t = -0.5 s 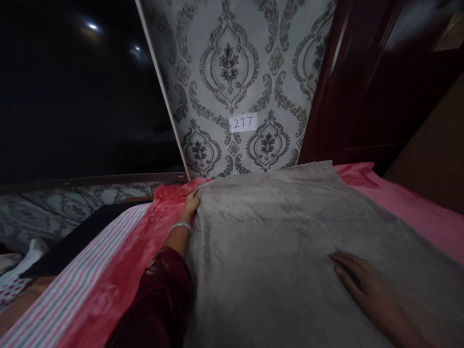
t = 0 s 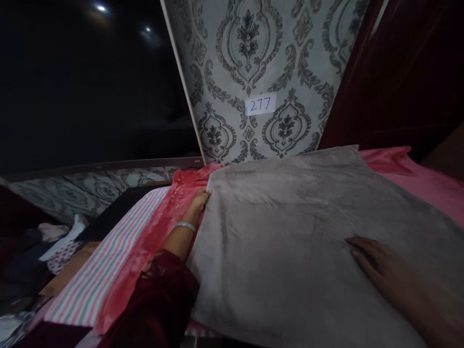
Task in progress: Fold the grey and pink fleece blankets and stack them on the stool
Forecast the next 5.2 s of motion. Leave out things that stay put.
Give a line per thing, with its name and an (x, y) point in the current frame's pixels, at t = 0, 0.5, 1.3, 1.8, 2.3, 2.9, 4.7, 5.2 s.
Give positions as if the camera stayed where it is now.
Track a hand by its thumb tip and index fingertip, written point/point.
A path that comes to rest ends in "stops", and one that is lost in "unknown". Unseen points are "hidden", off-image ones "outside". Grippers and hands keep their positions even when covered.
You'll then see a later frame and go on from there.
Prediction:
grey fleece blanket: (294, 220) (299, 221) (288, 223) (285, 218) (284, 214) (293, 204) (294, 198) (292, 201)
left hand: (214, 191)/(213, 193) (207, 218)/(205, 221) (202, 207)/(200, 204) unknown
right hand: (354, 252)/(347, 244) (354, 251)/(345, 241) (353, 229)/(342, 220) (339, 199)/(335, 192) (329, 195)/(328, 186) (322, 179)/(318, 171) (376, 158)/(367, 158) (383, 171)/(380, 167)

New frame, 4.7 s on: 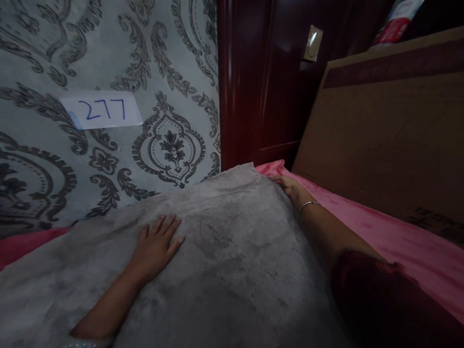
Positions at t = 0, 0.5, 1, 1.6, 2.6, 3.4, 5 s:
grey fleece blanket: (210, 251) (211, 253) (216, 254) (231, 266) outside outside outside
left hand: (180, 238)/(180, 221) (180, 237)/(180, 221) (179, 236)/(178, 219) (179, 233)/(179, 217) outside/(148, 321) unknown
right hand: (270, 179)/(264, 180) (277, 190)/(274, 186) (295, 199)/(296, 201) (348, 235)/(348, 239) outside (340, 311)/(323, 272) unknown

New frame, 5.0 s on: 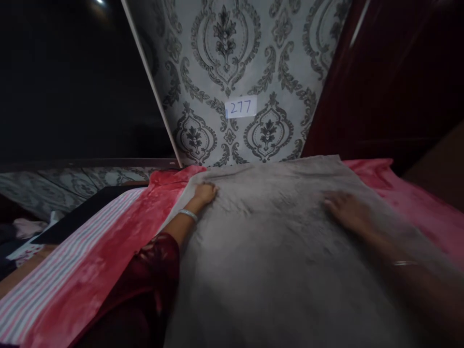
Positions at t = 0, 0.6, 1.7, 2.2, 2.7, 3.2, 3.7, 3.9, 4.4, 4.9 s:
grey fleece blanket: (268, 224) (268, 224) (268, 224) (268, 224) (268, 224) (268, 224) (268, 224) (268, 224) (268, 224) (268, 214)
left hand: (221, 191)/(221, 189) (183, 224)/(184, 212) (160, 281)/(160, 259) (226, 235)/(222, 218) unknown

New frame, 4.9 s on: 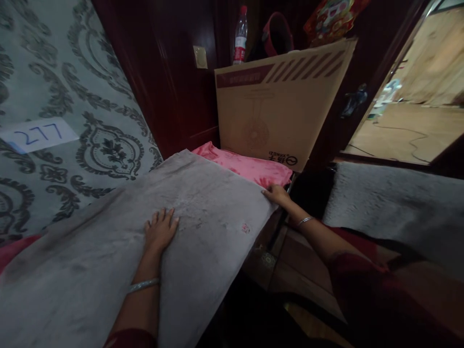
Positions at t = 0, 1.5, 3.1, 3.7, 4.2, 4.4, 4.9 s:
grey fleece blanket: (152, 230) (168, 245) (175, 233) (165, 240) (166, 234) stops
left hand: (176, 219)/(172, 210) (103, 314)/(99, 290) (70, 299)/(73, 300) (53, 287)/(52, 294) (23, 286)/(18, 292) (19, 288)/(13, 296) (57, 287)/(41, 298)
right hand: (262, 192)/(266, 191) (223, 232)/(218, 218) (215, 192)/(215, 193) (210, 193)/(205, 191) (207, 197)/(204, 194) (207, 195)/(206, 197) (209, 192)/(205, 191)

